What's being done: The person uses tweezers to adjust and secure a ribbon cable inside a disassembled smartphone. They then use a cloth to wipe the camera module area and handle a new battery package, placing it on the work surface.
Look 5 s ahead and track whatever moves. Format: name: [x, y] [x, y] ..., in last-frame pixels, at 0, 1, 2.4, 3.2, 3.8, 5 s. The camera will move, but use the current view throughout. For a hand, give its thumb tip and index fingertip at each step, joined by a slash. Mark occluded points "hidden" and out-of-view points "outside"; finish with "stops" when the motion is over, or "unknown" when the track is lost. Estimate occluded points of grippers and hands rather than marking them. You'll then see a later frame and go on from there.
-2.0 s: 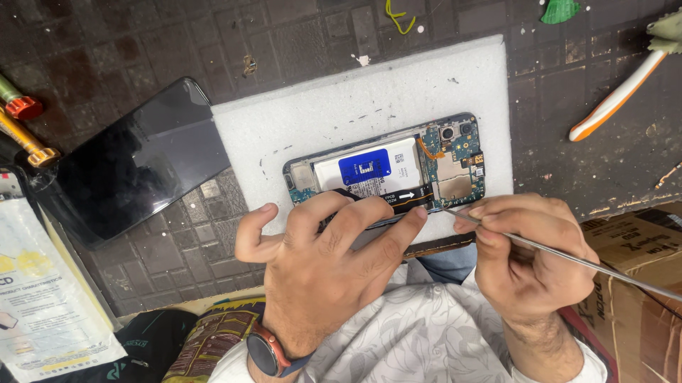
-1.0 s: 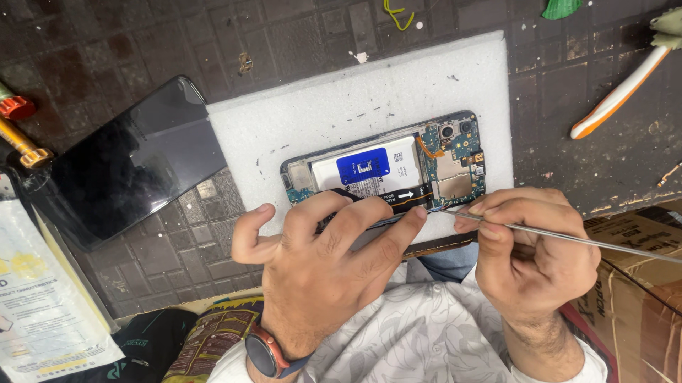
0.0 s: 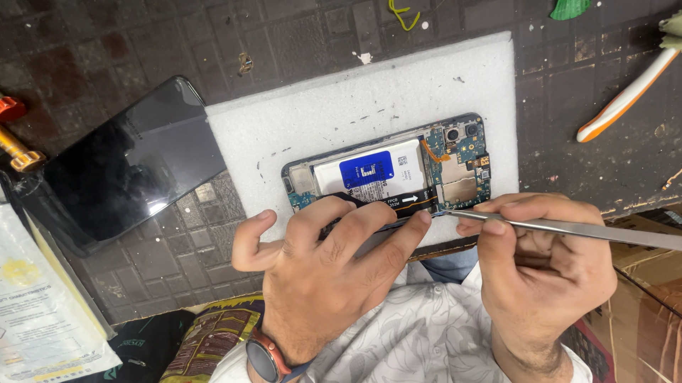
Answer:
metal tweezers: [565, 228] [585, 216] [579, 221] [574, 230] [575, 225] [610, 252]
left hand: [402, 236]/[420, 221] [412, 242]/[431, 224] [410, 232]/[433, 219] [414, 225]/[430, 213] [416, 225]/[438, 210] [432, 241]/[416, 238]
right hand: [497, 209]/[519, 200] [499, 206]/[521, 199] [502, 202]/[522, 193] [501, 196]/[523, 193] [506, 197]/[530, 190] [526, 218]/[549, 214]

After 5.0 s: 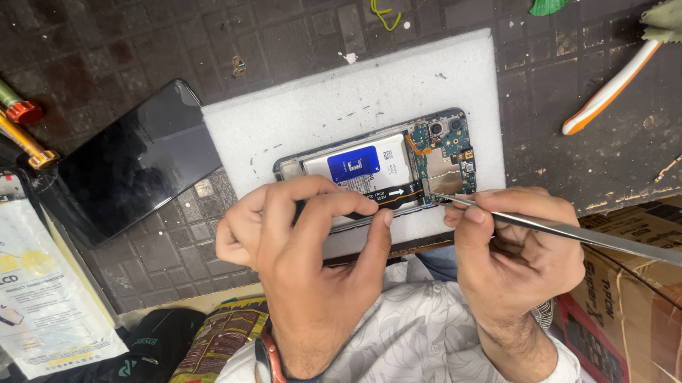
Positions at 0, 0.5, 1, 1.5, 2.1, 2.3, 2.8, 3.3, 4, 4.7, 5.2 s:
metal tweezers: [554, 228] [527, 235] [512, 242] [488, 234] [475, 245] [471, 240] [472, 243] [466, 245] [462, 243] [462, 254] [476, 247]
left hand: [386, 219]/[367, 214] [376, 220]/[352, 216] [369, 217]/[344, 212] [360, 214]/[337, 208] [351, 225]/[328, 219] [349, 222]/[325, 215] [347, 226]/[321, 220] [346, 226]/[323, 217] [350, 221]/[324, 213] [351, 227]/[328, 217] [323, 243]/[269, 187]
right hand: [480, 198]/[500, 193] [452, 210]/[469, 201] [433, 209]/[446, 201] [419, 209]/[428, 199] [409, 218]/[415, 210] [404, 216]/[410, 206] [400, 219]/[406, 209] [395, 222]/[404, 210] [389, 220]/[397, 209] [386, 225]/[393, 212] [398, 231]/[403, 221]

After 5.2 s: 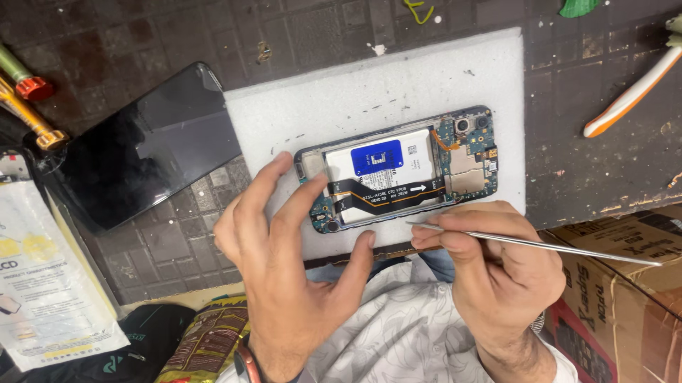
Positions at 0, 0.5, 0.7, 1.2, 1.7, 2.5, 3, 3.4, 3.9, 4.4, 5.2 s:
metal tweezers: [533, 244] [511, 241] [510, 240] [512, 235] [507, 237] [522, 237] [518, 238] [522, 230] [517, 243] [529, 263] [653, 230]
left hand: [363, 236]/[318, 174] [351, 236]/[289, 157] [351, 234]/[292, 158] [355, 227]/[294, 153] [345, 238]/[289, 157] [342, 235]/[299, 154] [343, 233]/[301, 154] [351, 230]/[308, 148] [346, 234]/[308, 154] [335, 240]/[322, 176] [358, 243]/[347, 181]
right hand: [446, 225]/[449, 216] [427, 218]/[432, 214] [422, 216]/[428, 209] [417, 212]/[424, 204] [417, 216]/[424, 213] [434, 218]/[437, 217] [426, 214]/[432, 208] [424, 210]/[432, 203] [422, 214]/[431, 205] [449, 226]/[449, 211] [574, 214]/[573, 203]

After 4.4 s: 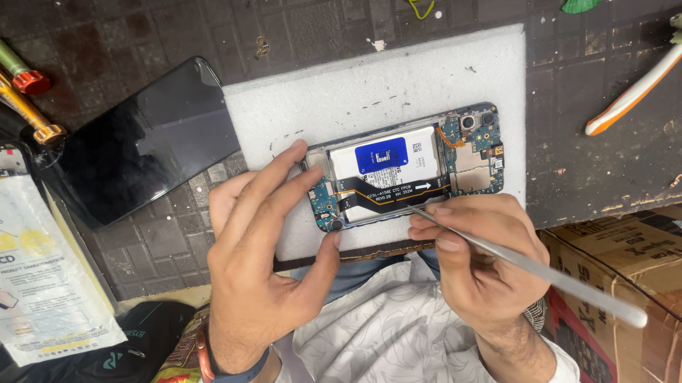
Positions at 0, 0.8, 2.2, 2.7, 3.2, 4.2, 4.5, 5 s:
metal tweezers: [524, 263] [651, 230] [543, 281] [525, 253] [507, 233] [462, 285] [458, 286] [465, 275]
left hand: [330, 239]/[316, 173] [352, 241]/[341, 178] [353, 332]/[338, 215] [379, 211]/[393, 120] [379, 192]/[394, 96] [378, 196]/[390, 110] [379, 196]/[389, 110] [384, 191]/[394, 108]
right hand: [444, 225]/[445, 209] [571, 213]/[570, 203] [471, 269]/[471, 256] [449, 232]/[452, 226] [436, 217]/[445, 208] [412, 238]/[434, 242] [410, 237]/[433, 244] [417, 237]/[441, 237]

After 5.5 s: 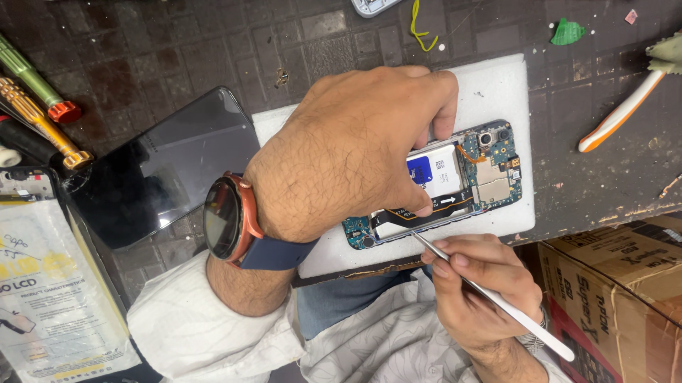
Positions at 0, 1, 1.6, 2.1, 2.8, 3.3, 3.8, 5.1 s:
metal tweezers: [492, 295] [481, 298] [508, 304] [523, 280] [518, 236] [485, 249] [476, 260] [491, 266]
left hand: [423, 211]/[436, 136] [425, 209]/[437, 133] [420, 208]/[434, 130] [417, 208]/[430, 132] [417, 201]/[431, 128] [414, 202]/[426, 127] [413, 200]/[424, 129] [380, 264]/[365, 239]
right hand: [441, 255]/[462, 257] [429, 259]/[451, 260] [450, 278]/[475, 263] [458, 242]/[473, 237] [440, 233]/[447, 224] [410, 242]/[413, 230] [400, 241]/[404, 232] [411, 247]/[420, 236]

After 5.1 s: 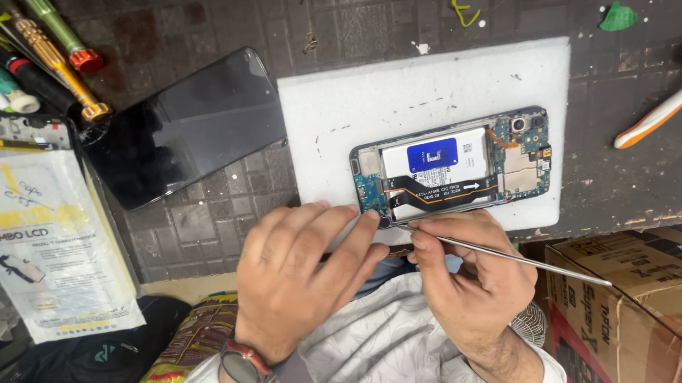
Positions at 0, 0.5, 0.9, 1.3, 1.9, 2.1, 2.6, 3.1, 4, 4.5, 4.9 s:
metal tweezers: [503, 254] [583, 263] [668, 267] [521, 236] [501, 240] [519, 239] [518, 242] [605, 231] [559, 230] [558, 241] [620, 243]
left hand: [386, 243]/[372, 214] [402, 250]/[391, 222] [406, 245]/[399, 223] [397, 240]/[389, 217] [387, 235]/[379, 212] [388, 238]/[382, 216] [390, 235]/[383, 214] [396, 235]/[390, 212] [400, 232]/[394, 209] [401, 231]/[394, 212] [409, 240]/[401, 218]
right hand: [419, 229]/[430, 218] [506, 235]/[509, 229] [595, 238]/[586, 214] [455, 234]/[483, 214] [432, 227]/[458, 212] [450, 223]/[476, 212] [448, 226]/[467, 212] [537, 212]/[556, 200] [488, 212]/[503, 199] [475, 218]/[489, 201] [554, 226]/[562, 220]

